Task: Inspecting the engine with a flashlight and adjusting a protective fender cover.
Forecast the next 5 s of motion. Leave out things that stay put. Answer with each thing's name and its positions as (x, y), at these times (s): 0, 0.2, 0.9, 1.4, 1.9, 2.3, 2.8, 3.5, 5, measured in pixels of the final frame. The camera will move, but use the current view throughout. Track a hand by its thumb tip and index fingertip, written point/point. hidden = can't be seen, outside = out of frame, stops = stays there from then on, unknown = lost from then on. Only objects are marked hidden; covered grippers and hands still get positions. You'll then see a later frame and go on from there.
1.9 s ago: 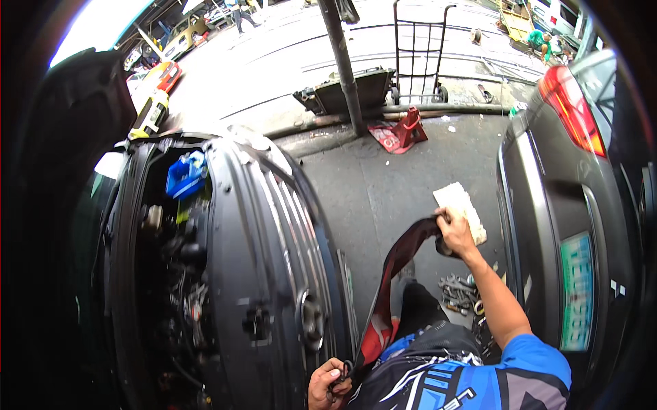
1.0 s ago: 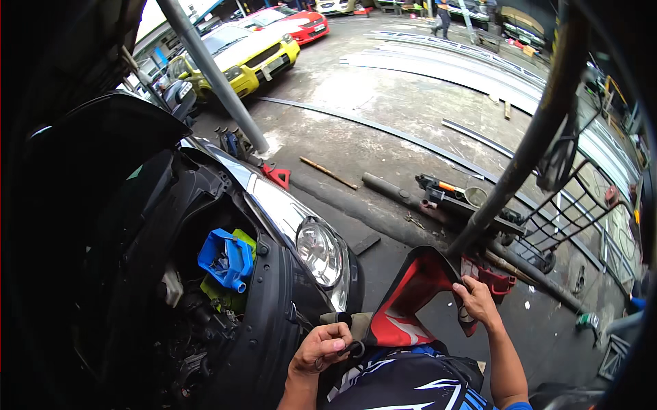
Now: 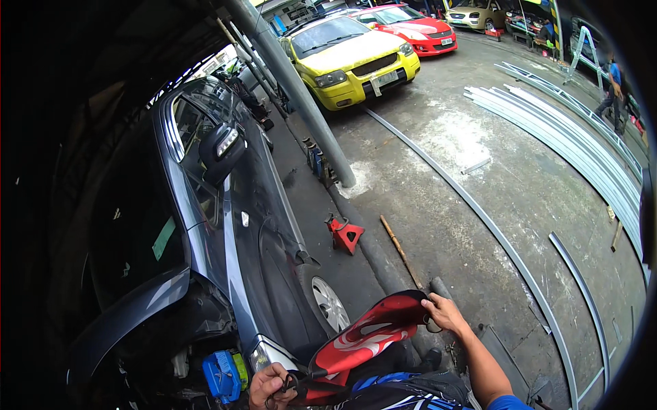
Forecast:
red and black fender cover: (368, 336) (381, 294) (363, 172) (374, 123) (368, 106) (348, 96) (343, 99) (362, 108) (409, 225)
left hand: (275, 377)/(283, 381) (304, 311)/(310, 316) (311, 173)/(312, 173) (327, 130)/(327, 132) (333, 132)/(334, 134) (322, 115)/(322, 117) (351, 118)/(352, 120) (397, 116)/(401, 119) (436, 187)/(442, 185)
right hand: (425, 299)/(432, 303) (436, 271)/(445, 278) (423, 167)/(433, 173) (409, 113)/(417, 117) (383, 87)/(388, 89) (364, 79)/(369, 80) (338, 83)/(339, 85) (345, 99)/(342, 103) (360, 261)/(359, 266)

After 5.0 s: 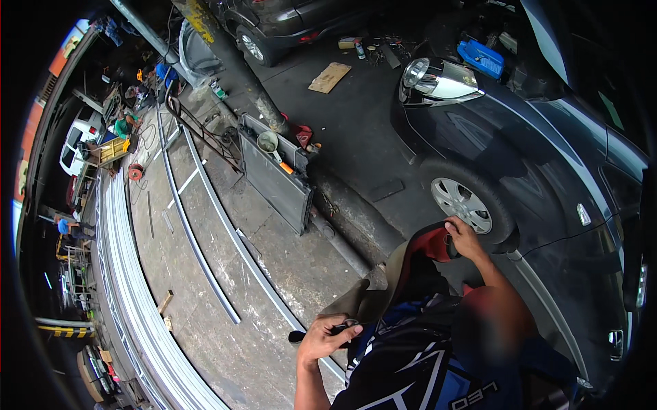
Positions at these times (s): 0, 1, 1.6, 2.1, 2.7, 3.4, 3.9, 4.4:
red and black fender cover: (395, 277) (348, 20) outside outside outside outside outside outside
left hand: (357, 324)/(348, 330) outside/(318, 4) outside outside outside outside outside outside
right hand: (446, 224)/(445, 222) (379, 40)/(382, 50) (405, 15)/(405, 20) outside outside outside outside outside

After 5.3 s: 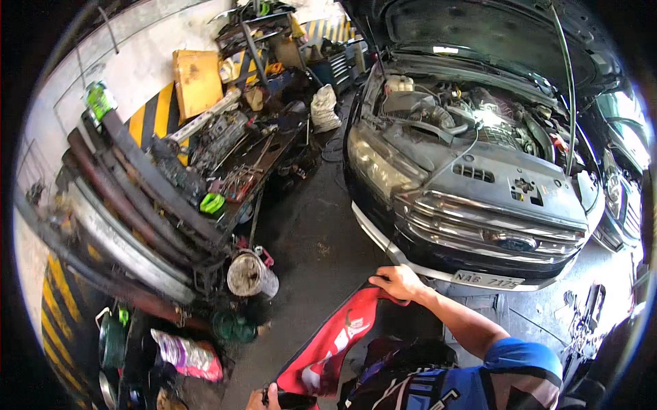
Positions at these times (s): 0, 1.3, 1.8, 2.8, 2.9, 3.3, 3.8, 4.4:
red and black fender cover: (331, 343) (334, 124) (345, 115) (359, 92) (360, 91) (359, 92) stops
left hand: (273, 385)/(266, 389) (307, 110)/(312, 107) (321, 101)/(327, 100) (384, 55)/(386, 55) (386, 54)/(388, 55) (388, 56)/(390, 55) stops
right hand: (374, 279)/(382, 281) (386, 125)/(387, 133) (400, 124)/(398, 130) (387, 151)/(390, 159) (385, 151)/(388, 159) (388, 143)/(387, 150) (388, 148)/(387, 155) (389, 149)/(386, 154)

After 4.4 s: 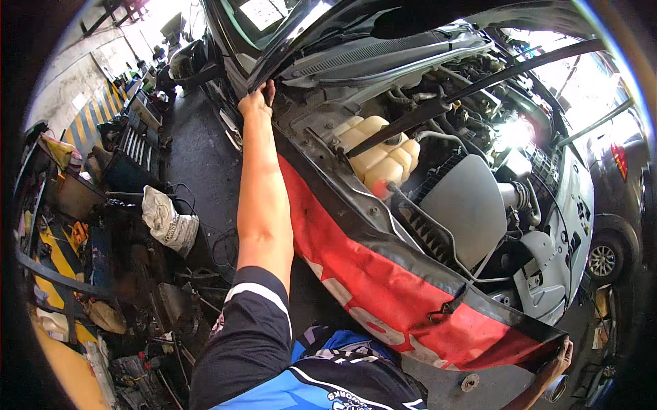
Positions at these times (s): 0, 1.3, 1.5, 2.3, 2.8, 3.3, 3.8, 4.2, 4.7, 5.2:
red and black fender cover: (390, 289) (389, 289) (388, 290) (388, 288) (385, 287) (387, 287) (391, 277) (394, 276) (420, 290) (389, 278)
right hand: (569, 338)/(562, 341) (566, 336)/(559, 341) (565, 335)/(558, 340) (565, 339)/(558, 344) (564, 337)/(556, 342) (562, 346)/(555, 349) (562, 347)/(554, 351) (558, 354)/(550, 357) stops

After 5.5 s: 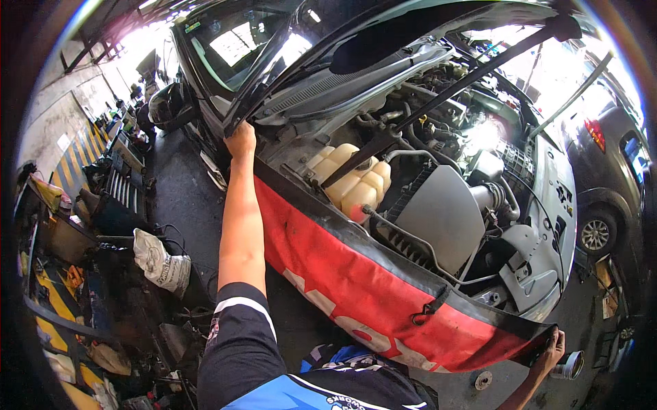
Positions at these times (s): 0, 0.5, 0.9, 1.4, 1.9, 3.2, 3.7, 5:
red and black fender cover: (375, 297) (383, 293) (384, 294) (374, 297) (380, 306) (450, 328) (433, 333) (502, 333)
left hand: (241, 118)/(242, 115) (242, 118)/(243, 121) (238, 117)/(238, 123) (244, 118)/(241, 120) (240, 110)/(234, 116) (425, 313)/(440, 300) (423, 290)/(438, 282) (428, 277)/(422, 271)
right hand: (558, 329)/(551, 336) (555, 342)/(549, 345) (553, 340)/(547, 343) (557, 322)/(550, 327) (564, 308)/(557, 315) (556, 344)/(548, 344) (570, 378)/(567, 374) (585, 247)/(586, 238)

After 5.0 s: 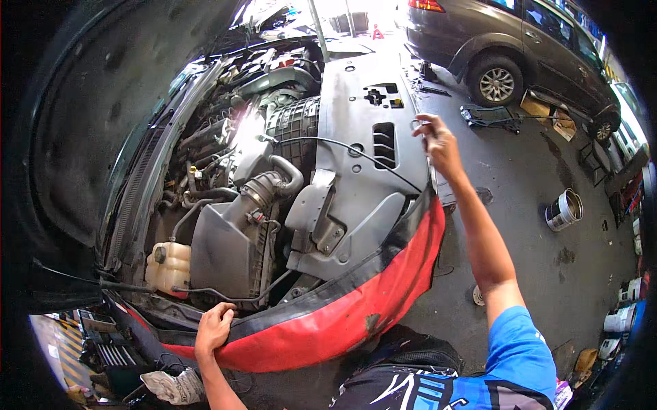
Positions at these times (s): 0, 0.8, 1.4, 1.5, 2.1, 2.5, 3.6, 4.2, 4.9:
red and black fender cover: (334, 323) (334, 303) (327, 310) (328, 306) (332, 304) (342, 300) (326, 303) (305, 323) (333, 307)
corded work flashlight: (257, 134) (257, 134) (257, 134) (257, 134) (257, 134) (257, 134) (257, 134) (264, 139) (480, 25)
left hand: (230, 311)/(232, 306) (222, 306)/(223, 305) (251, 321)/(245, 319) (248, 314)/(242, 315) (240, 313)/(237, 316) (235, 313)/(235, 318) (364, 228)/(348, 208) (361, 245)/(358, 235) (381, 136)/(389, 144)
right hand: (426, 130)/(419, 120) (386, 130)/(385, 132) (381, 151)/(383, 145) (390, 142)/(391, 137) (387, 131)/(385, 127) (414, 144)/(412, 145) (376, 177)/(382, 172) (278, 146)/(278, 140) (482, 25)/(473, 21)

